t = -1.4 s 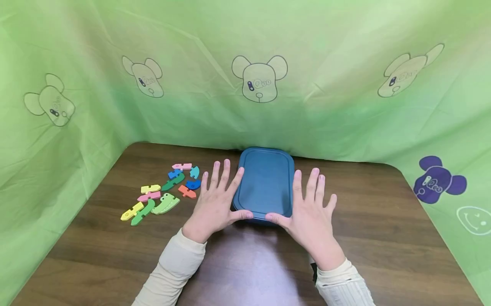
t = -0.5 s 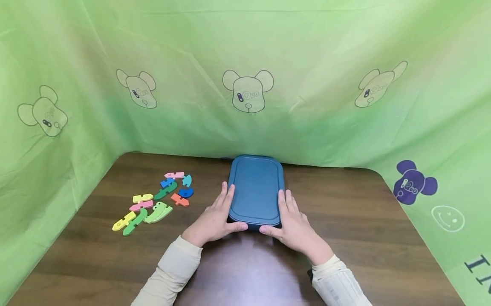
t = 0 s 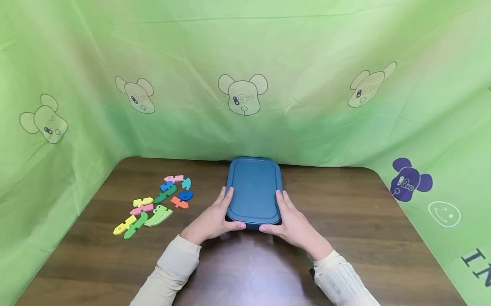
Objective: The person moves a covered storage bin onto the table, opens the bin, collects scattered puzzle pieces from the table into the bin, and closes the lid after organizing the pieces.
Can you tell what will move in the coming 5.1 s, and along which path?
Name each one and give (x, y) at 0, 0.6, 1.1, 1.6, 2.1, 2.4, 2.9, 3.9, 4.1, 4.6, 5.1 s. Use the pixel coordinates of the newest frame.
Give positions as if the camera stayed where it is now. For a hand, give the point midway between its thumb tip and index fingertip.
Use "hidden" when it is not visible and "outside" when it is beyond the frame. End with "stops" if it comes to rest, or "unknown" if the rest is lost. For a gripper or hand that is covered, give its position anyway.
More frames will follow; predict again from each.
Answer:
blue plastic lid: (254, 190) (253, 189) (254, 188) (256, 185) (265, 183) (274, 183) (290, 185) (334, 192) (339, 197) (336, 200) (333, 203)
right hand: (283, 207) (281, 205) (280, 204) (283, 201) (294, 200) (304, 201) (322, 203) (369, 212) (376, 215) (369, 217) (363, 223)

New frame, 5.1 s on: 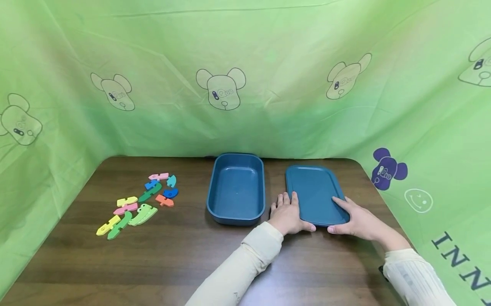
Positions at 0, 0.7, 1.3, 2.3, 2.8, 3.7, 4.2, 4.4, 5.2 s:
yellow puzzle piece: (108, 225) (108, 225) (108, 225) (108, 222) (108, 221) (107, 214) (113, 209) (118, 206) (145, 192)
left hand: (317, 209) (321, 209) (283, 189) unknown
right hand: (344, 213) (340, 216) (276, 196) (264, 197) unknown

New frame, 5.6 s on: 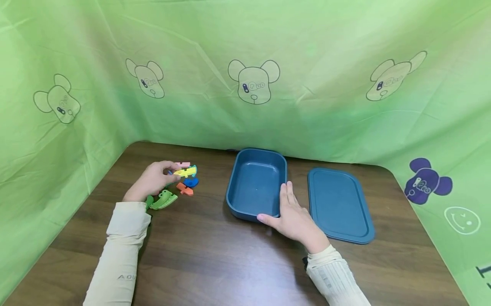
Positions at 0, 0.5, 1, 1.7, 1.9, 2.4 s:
yellow puzzle piece: (186, 172) (214, 166) (233, 165) (251, 162) (255, 160) (267, 153)
left hand: (194, 174) (223, 168) (241, 166) (259, 162) (263, 160) (273, 154)

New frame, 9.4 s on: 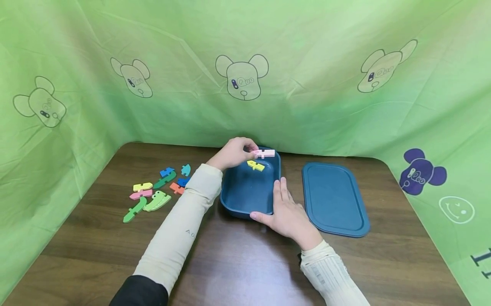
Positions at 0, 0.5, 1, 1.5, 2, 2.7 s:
light pink puzzle piece: (264, 154) (271, 153) (264, 154) (261, 160) (259, 166) (256, 173)
left hand: (270, 154) (277, 154) (270, 155) (266, 160) (264, 166) (267, 150)

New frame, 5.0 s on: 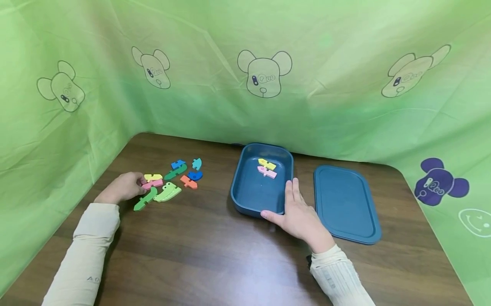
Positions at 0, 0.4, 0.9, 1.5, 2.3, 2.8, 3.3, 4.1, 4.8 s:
darker pink puzzle piece: (153, 184) (154, 180) (156, 178) (156, 179) (159, 173) (175, 168) (198, 165) (237, 161) (267, 155)
left hand: (158, 189) (160, 181) (162, 175) (162, 175) (166, 170) (181, 166) (204, 162) (242, 157) (271, 151)

